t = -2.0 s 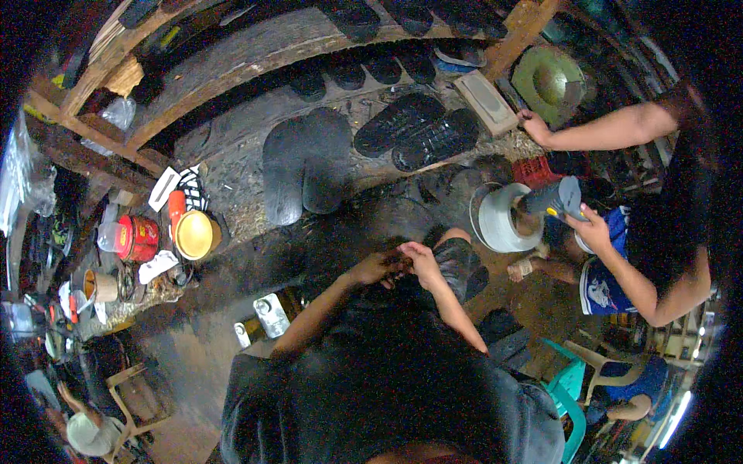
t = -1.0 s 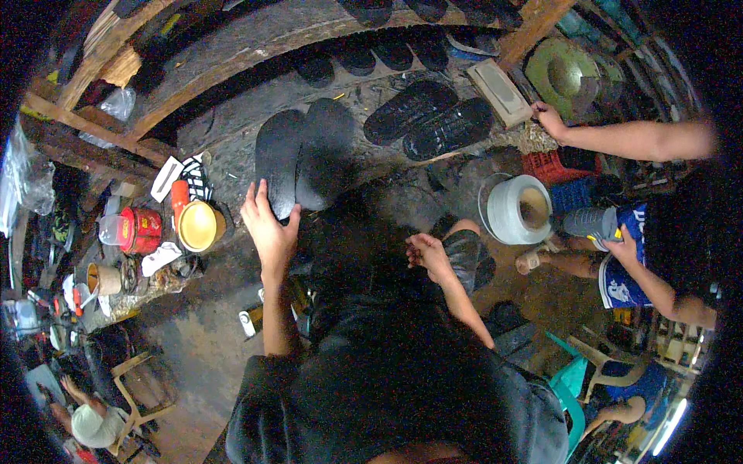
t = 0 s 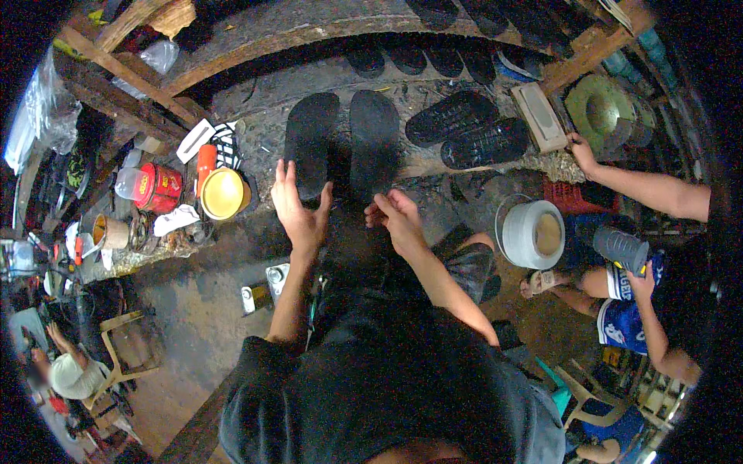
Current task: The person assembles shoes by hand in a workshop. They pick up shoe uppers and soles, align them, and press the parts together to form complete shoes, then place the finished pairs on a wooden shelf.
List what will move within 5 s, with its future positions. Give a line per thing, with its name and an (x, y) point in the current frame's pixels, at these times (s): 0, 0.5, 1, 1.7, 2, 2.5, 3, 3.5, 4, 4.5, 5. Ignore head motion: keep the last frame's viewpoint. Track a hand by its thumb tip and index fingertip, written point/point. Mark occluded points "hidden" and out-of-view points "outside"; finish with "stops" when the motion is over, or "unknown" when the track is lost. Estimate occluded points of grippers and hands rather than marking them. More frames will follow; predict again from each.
black ribbed outsole: (449, 117) (449, 117) (449, 117) (449, 117) (449, 117) (449, 117) (449, 117) (449, 117) (456, 113) (317, 63) (243, 10)
black ribbed outsole: (484, 143) (484, 143) (484, 143) (484, 143) (484, 143) (484, 143) (484, 143) (484, 143) (487, 142) (504, 154) (438, 146)
left hand: (324, 186)/(291, 161) (339, 193)/(306, 165) (376, 194)/(360, 162) (324, 88)/(305, 80) (338, 86)/(321, 81) (335, 93)/(322, 79) (333, 94)/(322, 79) (362, 106)/(347, 86) (436, 143)/(417, 99) (297, 140)/(265, 112) (262, 24)/(212, 15)
right hand: (379, 196)/(380, 203) (379, 200)/(384, 197) (388, 234)/(386, 236) (393, 235)/(392, 235) (392, 237)/(390, 236) (388, 236)/(391, 232) (389, 236)/(395, 231) (402, 223)/(410, 216) (443, 148)/(486, 165) (508, 214)/(498, 209) (454, 191)/(463, 174)

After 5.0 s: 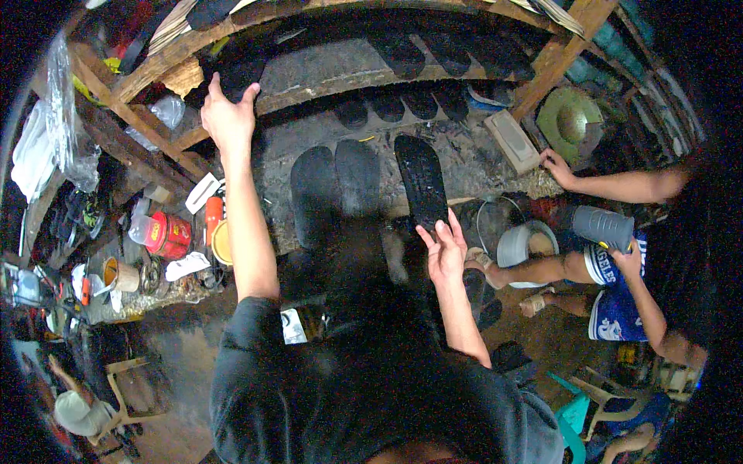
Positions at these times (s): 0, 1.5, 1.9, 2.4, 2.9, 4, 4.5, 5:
black ribbed outsole: (421, 186) (333, 72) stops
black ribbed outsole: (397, 51) (419, 104) (428, 166) stops
black ribbed outsole: (446, 49) (475, 129) (477, 176) (459, 167) stops
left hand: (259, 85)/(214, 75) (404, 151)/(394, 143) (411, 201)/(407, 198) (394, 242)/(395, 237) (332, 228)/(297, 199) (395, 280)/(391, 275) (401, 277)/(383, 279) (399, 272)/(384, 277)
right hand: (441, 224)/(447, 207) (466, 182)/(464, 179) (453, 219)/(453, 217) (413, 260)/(405, 256) (409, 270)/(405, 268) (408, 281)/(403, 275) (414, 284)/(411, 274) (409, 275)/(406, 272)

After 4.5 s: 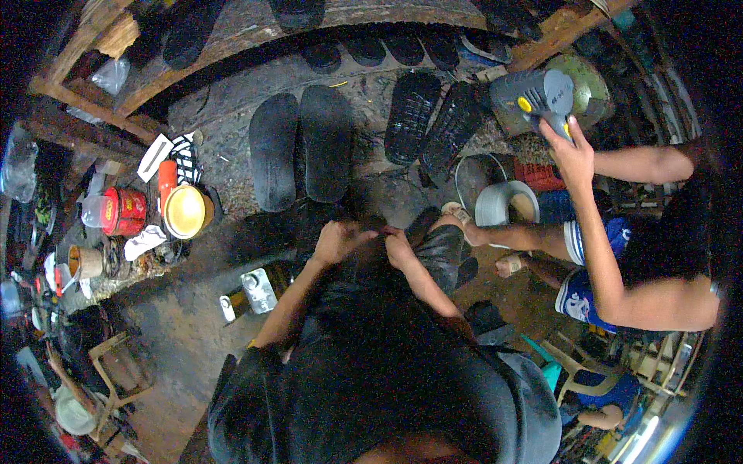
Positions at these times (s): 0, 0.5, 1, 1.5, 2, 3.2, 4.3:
left hand: (374, 238)/(355, 238) (372, 232)/(356, 236) (372, 232)/(358, 232) (373, 232)/(356, 233) (372, 230)/(356, 235) (369, 228)/(356, 232) (328, 190)/(330, 199)
right hand: (387, 239)/(384, 228) (382, 230)/(379, 227) (383, 230)/(379, 227) (382, 230)/(377, 225) (383, 230)/(377, 226) (386, 230)/(381, 225) (366, 221)/(362, 220)

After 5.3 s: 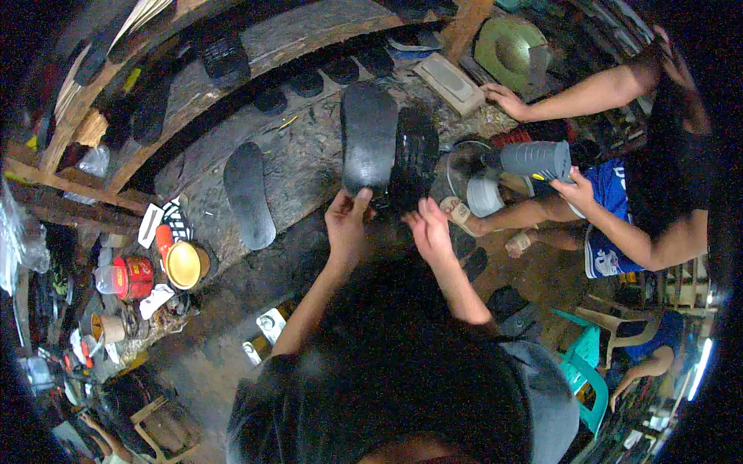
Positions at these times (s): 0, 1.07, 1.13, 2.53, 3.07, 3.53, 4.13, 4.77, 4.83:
smooth black insole: (247, 195) (250, 191) (253, 191) (352, 115) (355, 126) stops
smooth black insole: (368, 139) (407, 131) stops
black ribbed outsole: (362, 130) (362, 130) (362, 130) hidden (334, 200) (256, 197) (229, 202) stops
black ribbed outsole: (413, 158) hidden hidden hidden hidden hidden (328, 239) (391, 264) (410, 257)
left hand: (367, 190)/(365, 200) (260, 243)/(265, 243) (264, 242)/(269, 242) (341, 144)/(339, 157) (324, 226)/(308, 220) (256, 225)/(233, 208) (339, 282)/(294, 207) (355, 319)/(333, 233) (330, 282)/(315, 218)
right hand: (423, 202)/(418, 198) (400, 234)/(411, 230) (399, 226)/(408, 223) (364, 267)/(384, 229) (368, 265)/(385, 223) (402, 229)/(408, 215) (453, 192)/(432, 205) (438, 318)/(444, 188) (471, 309)/(458, 183)

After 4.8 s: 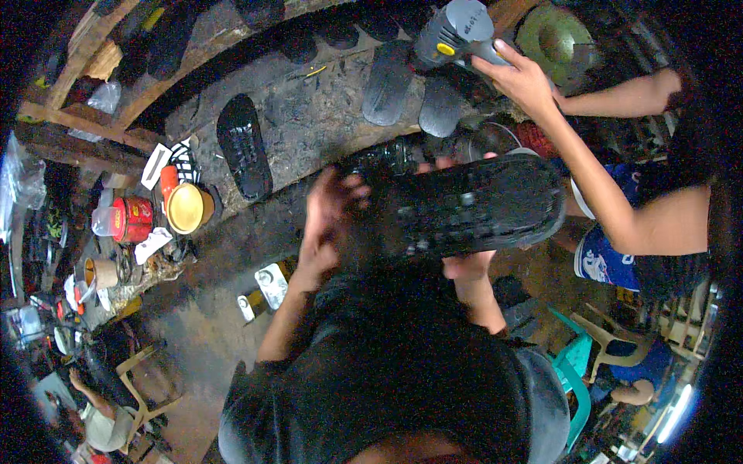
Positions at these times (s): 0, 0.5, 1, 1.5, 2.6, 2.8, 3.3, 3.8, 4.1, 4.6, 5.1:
smooth black insole: (388, 84) (388, 84) (388, 84) (388, 84) (369, 52) (336, 46) (372, 145) (379, 143) (378, 143) (382, 150) (412, 144)
black ribbed outsole: (455, 212) (537, 239) (536, 244) (538, 247) (484, 201) (488, 197) (329, 112) (336, 121) (335, 121) (351, 107) (408, 94)
left hand: (342, 238)/(333, 169) (300, 125)/(298, 114) (255, 129)/(261, 117) (357, 121)/(318, 92) (364, 64)/(330, 29) (319, 34)/(281, 2) (275, 85)/(355, 57) (288, 89)/(378, 64) (290, 90)/(379, 66) (354, 112)/(372, 83) (370, 137)/(376, 116)
right hand: (492, 287)/(493, 154) (560, 297)/(546, 183) (554, 298)/(531, 188) (558, 310)/(535, 196) (523, 205)/(467, 156) (503, 210)/(478, 150) (354, 187)/(414, 117) (357, 180)/(415, 110) (356, 181)/(410, 112) (365, 180)/(405, 123) (439, 181)/(439, 120)

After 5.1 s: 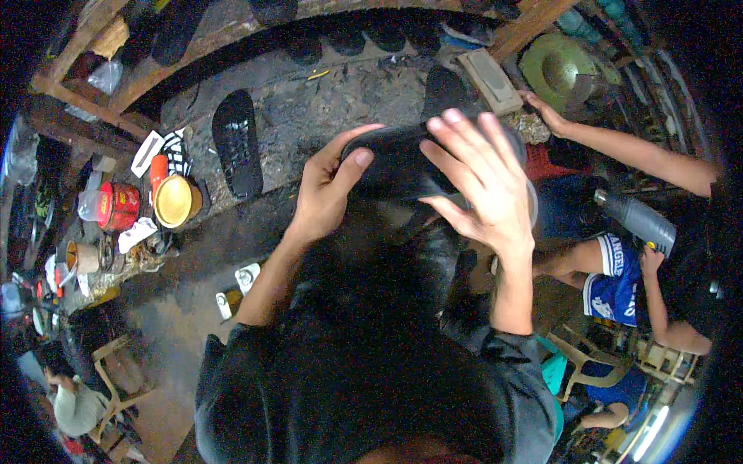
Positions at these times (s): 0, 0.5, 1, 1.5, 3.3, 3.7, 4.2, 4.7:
smooth black insole: (412, 165) (487, 141) (478, 141) (462, 154) (364, 199) (338, 189) (358, 232) (382, 238)
black ribbed outsole: (415, 112) (469, 110) (454, 107) (439, 116) (353, 130) (325, 120) (367, 162) hidden
left hand: (370, 152)/(378, 130) (431, 203)/(416, 145) (430, 195)/(418, 144) (425, 190)/(418, 154) (309, 146)/(334, 135) (274, 133)/(312, 124) (336, 158)/(354, 165) (382, 176)/(380, 181)
right hand: (435, 204)/(443, 143) (498, 156)/(514, 132) (491, 161)/(509, 133) (467, 179)/(486, 151) (394, 233)/(408, 192) (385, 258)/(391, 238) (380, 239)/(385, 223) (412, 191)/(406, 181)

